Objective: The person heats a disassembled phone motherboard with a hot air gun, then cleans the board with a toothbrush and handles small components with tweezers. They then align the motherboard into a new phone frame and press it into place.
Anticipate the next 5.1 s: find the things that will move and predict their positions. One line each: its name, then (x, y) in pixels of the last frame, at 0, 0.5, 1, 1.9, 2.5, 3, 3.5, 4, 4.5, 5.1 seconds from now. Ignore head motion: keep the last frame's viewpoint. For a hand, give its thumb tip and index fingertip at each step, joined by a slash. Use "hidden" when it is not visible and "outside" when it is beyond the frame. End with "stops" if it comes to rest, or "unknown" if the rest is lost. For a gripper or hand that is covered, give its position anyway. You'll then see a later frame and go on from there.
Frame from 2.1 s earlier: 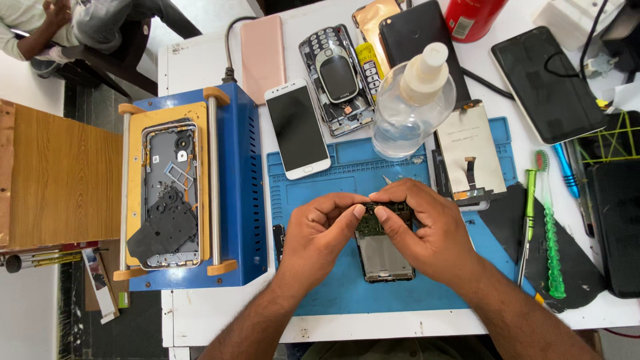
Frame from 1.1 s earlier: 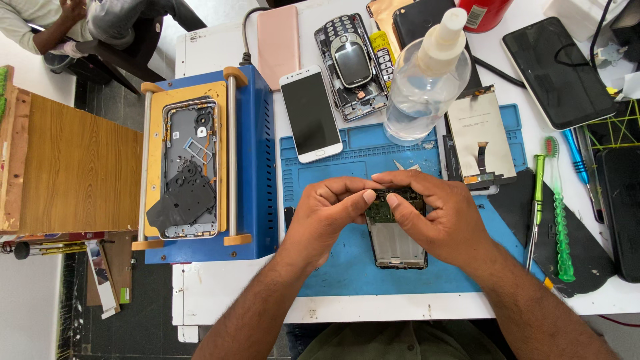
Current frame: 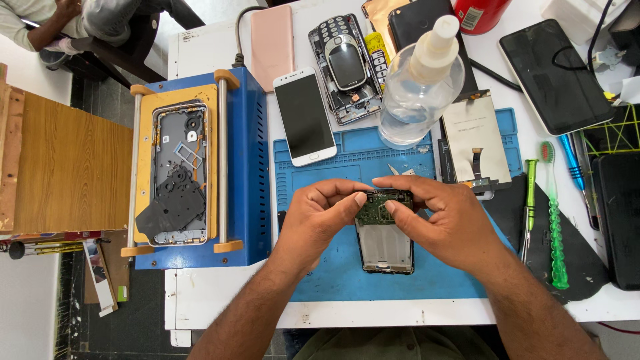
phone frame with green motherboard: (385, 231) (383, 232) (382, 233) (383, 209) (381, 211) (382, 213) (381, 215) (379, 208) stops
left hand: (360, 199)/(368, 193) (368, 202)/(369, 195) (368, 201)/(369, 195) (350, 182)/(360, 154) (349, 187)/(359, 158) (347, 188)/(359, 160) (350, 190)/(359, 160) (344, 185)/(343, 154) (338, 177)/(342, 165) (347, 186)/(341, 158)
right hand: (390, 211)/(379, 183) (388, 210)/(380, 185) (386, 212)/(380, 185) (402, 200)/(391, 147) (401, 206)/(389, 152) (403, 207)/(390, 152) (402, 209)/(389, 154) (400, 206)/(395, 149) (402, 209)/(396, 152) (394, 210)/(391, 151)

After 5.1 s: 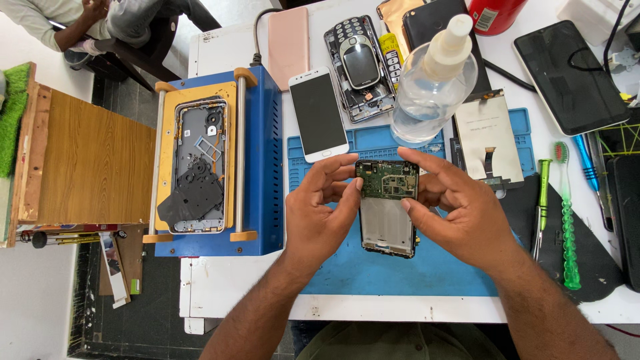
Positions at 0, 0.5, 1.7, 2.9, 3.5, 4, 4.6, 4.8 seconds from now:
phone frame with green motherboard: (387, 209) (383, 211) (379, 213) (410, 211) (408, 211) (405, 215) stops
left hand: (359, 185)/(354, 158) (359, 182)/(359, 153) (359, 181)/(359, 156) (364, 188)/(373, 168) (363, 187)/(370, 166) (360, 187)/(367, 165) stops
right hand: (406, 209)/(404, 152) (399, 216)/(396, 158) (394, 218)/(391, 154) (427, 195)/(419, 142) (425, 196)/(418, 144) (422, 200)/(417, 146) stops

